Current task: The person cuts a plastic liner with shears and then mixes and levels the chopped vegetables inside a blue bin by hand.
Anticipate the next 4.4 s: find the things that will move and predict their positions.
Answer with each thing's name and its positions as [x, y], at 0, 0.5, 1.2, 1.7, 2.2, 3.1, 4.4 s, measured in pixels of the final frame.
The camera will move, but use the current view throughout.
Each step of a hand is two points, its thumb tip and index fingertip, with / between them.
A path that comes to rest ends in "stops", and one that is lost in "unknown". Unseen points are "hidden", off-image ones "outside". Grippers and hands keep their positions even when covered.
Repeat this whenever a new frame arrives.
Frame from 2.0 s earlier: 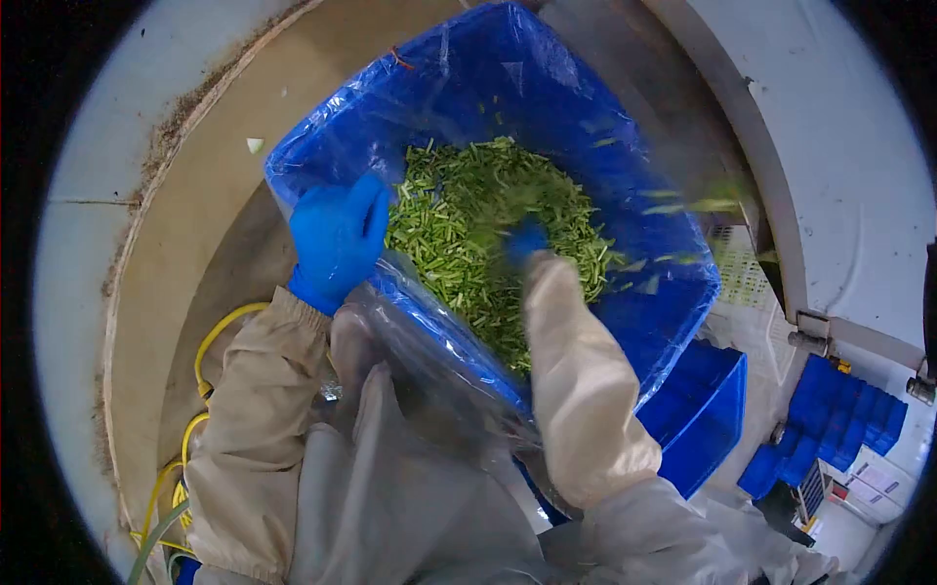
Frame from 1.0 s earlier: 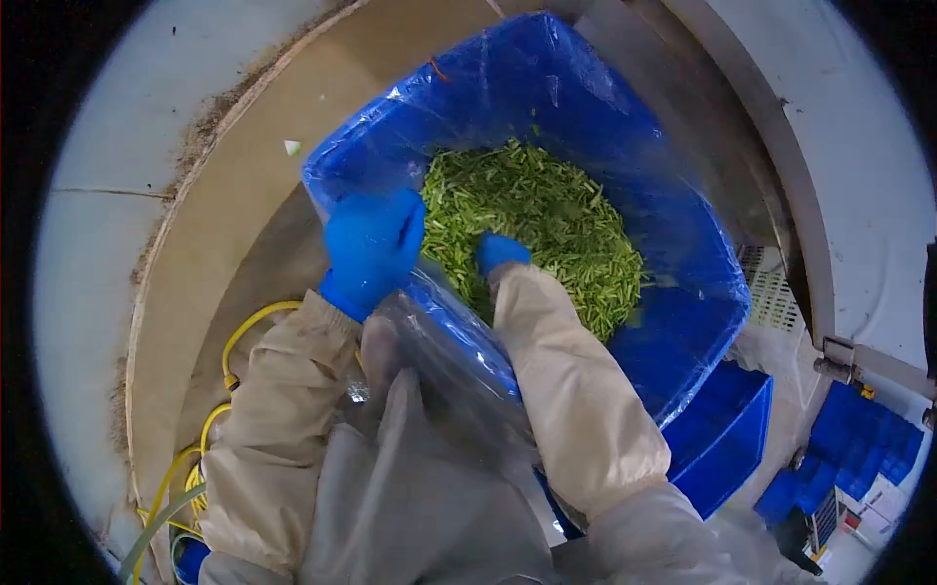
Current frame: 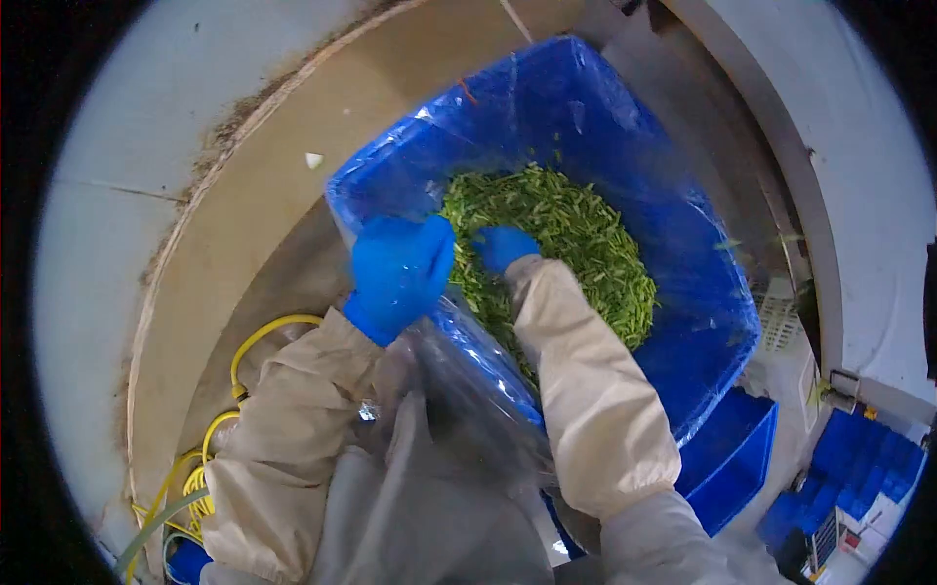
pile of chopped green vegetables: [548, 256] [533, 265] [589, 306] [555, 284] [552, 261] [543, 265] [536, 258]
right hand: [474, 240]/[479, 230] [511, 205]/[518, 194] [699, 513]/[708, 508] [606, 316]/[631, 299] [504, 315]/[512, 300] [543, 276]/[547, 264] [521, 279]/[527, 271]

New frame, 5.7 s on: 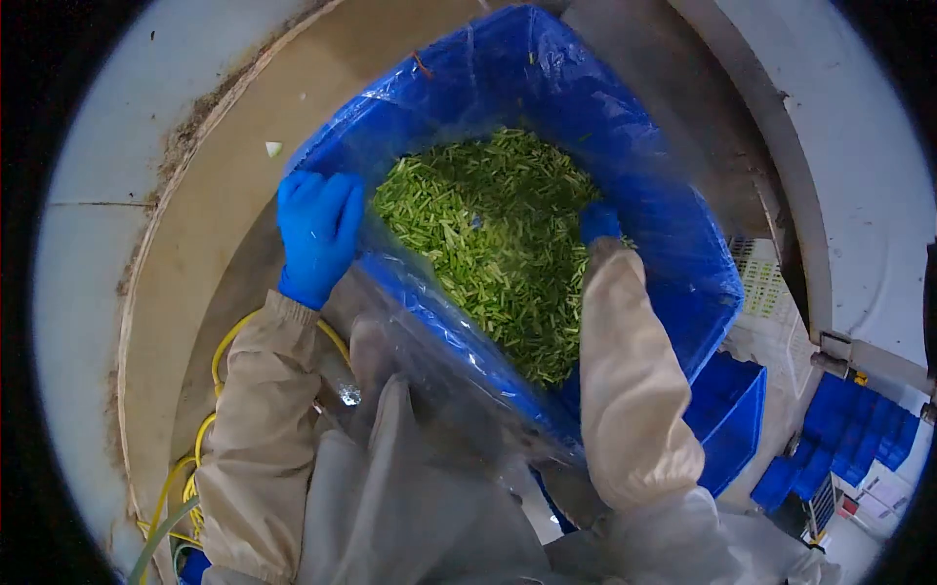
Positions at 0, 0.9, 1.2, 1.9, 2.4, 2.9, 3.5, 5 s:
pile of chopped green vegetables: [495, 238] [504, 228] [502, 220] [503, 217] [504, 232] [533, 260] [506, 235] [506, 225]
right hand: [560, 219]/[566, 212] [500, 270]/[503, 259] [466, 185]/[475, 186] [440, 227]/[442, 222] [496, 273]/[492, 269] [719, 488]/[724, 482] [500, 237]/[510, 231] [455, 299]/[463, 280]

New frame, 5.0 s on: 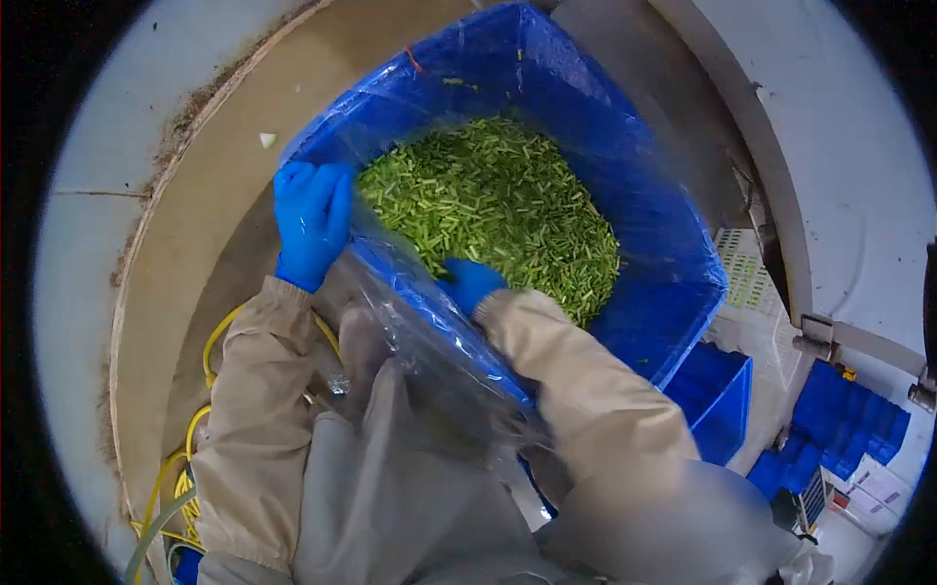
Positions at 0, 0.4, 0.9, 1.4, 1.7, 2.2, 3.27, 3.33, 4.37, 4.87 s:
pile of chopped green vegetables: [492, 214] [493, 230] [493, 218] [502, 212] [495, 211] [499, 209] [513, 242] [507, 237] [491, 232] [487, 223]
right hand: [443, 288]/[450, 270] [564, 283]/[575, 270] [488, 273]/[499, 259] [448, 233]/[454, 213] [479, 217]/[479, 211] [418, 249]/[425, 227] [606, 348]/[598, 335] [580, 322]/[574, 315] [560, 259]/[564, 257] [513, 223]/[520, 220]

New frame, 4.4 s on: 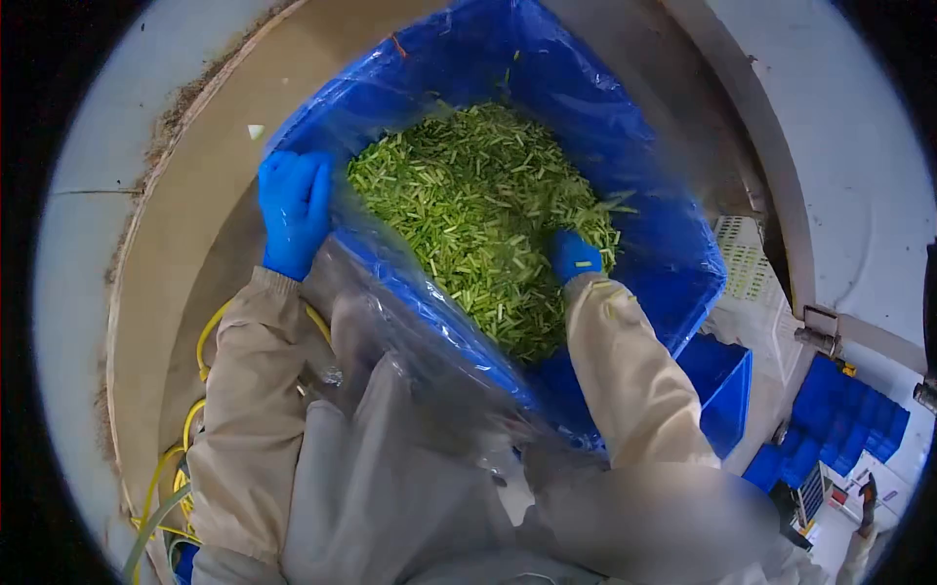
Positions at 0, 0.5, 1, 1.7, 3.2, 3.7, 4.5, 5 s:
right hand: [555, 247]/[559, 245] [506, 210]/[514, 208] [495, 221]/[507, 217] [481, 195]/[488, 186] [490, 185]/[497, 177] [503, 248]/[506, 233] [505, 315]/[502, 289] [544, 216]/[566, 209]

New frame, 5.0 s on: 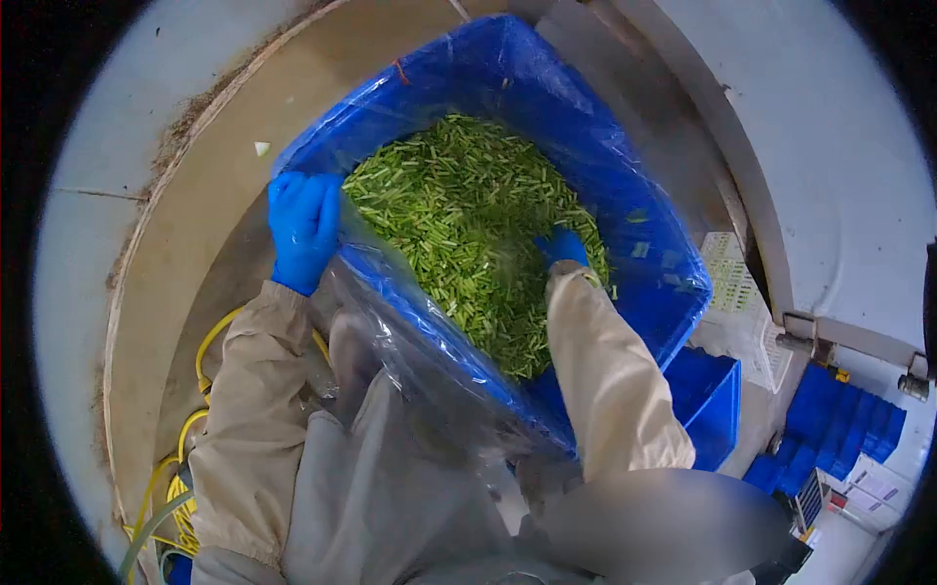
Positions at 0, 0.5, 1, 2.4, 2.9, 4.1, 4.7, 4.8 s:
right hand: [536, 237]/[557, 230] [519, 264]/[532, 249] [513, 258]/[528, 247] [502, 305]/[507, 298] [534, 261]/[546, 256] [490, 326]/[498, 316] [517, 276]/[518, 256] [519, 336]/[514, 313]

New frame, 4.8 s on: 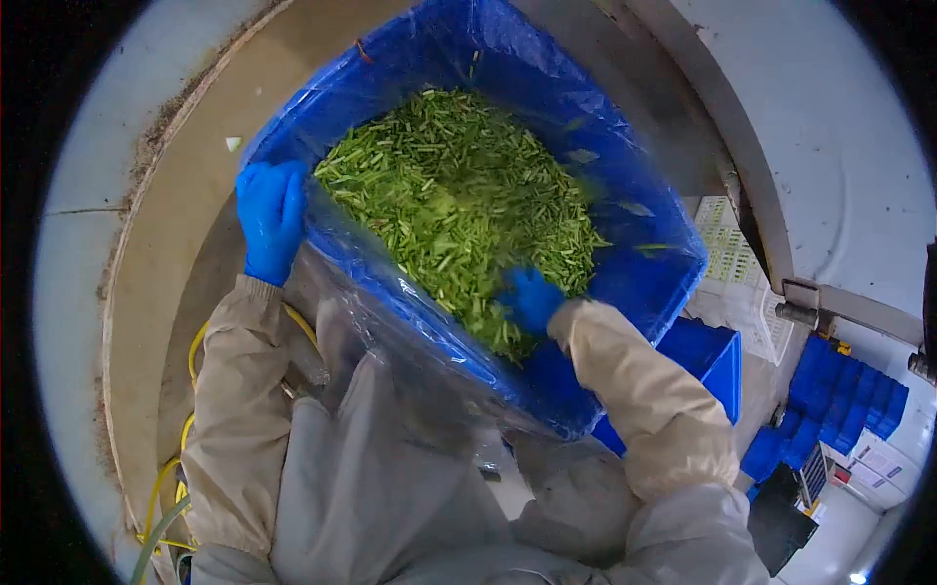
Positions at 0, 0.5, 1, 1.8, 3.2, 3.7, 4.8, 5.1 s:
pile of chopped green vegetables: [463, 211] [459, 216] [452, 207] [441, 174] [461, 220] [452, 215] [459, 214] [450, 210]
right hand: [506, 312]/[500, 288] [534, 262]/[526, 240] [492, 271]/[499, 262] [413, 143]/[429, 138] [655, 335]/[652, 324] [540, 285]/[534, 273] [576, 220]/[576, 219] [492, 252]/[504, 243]

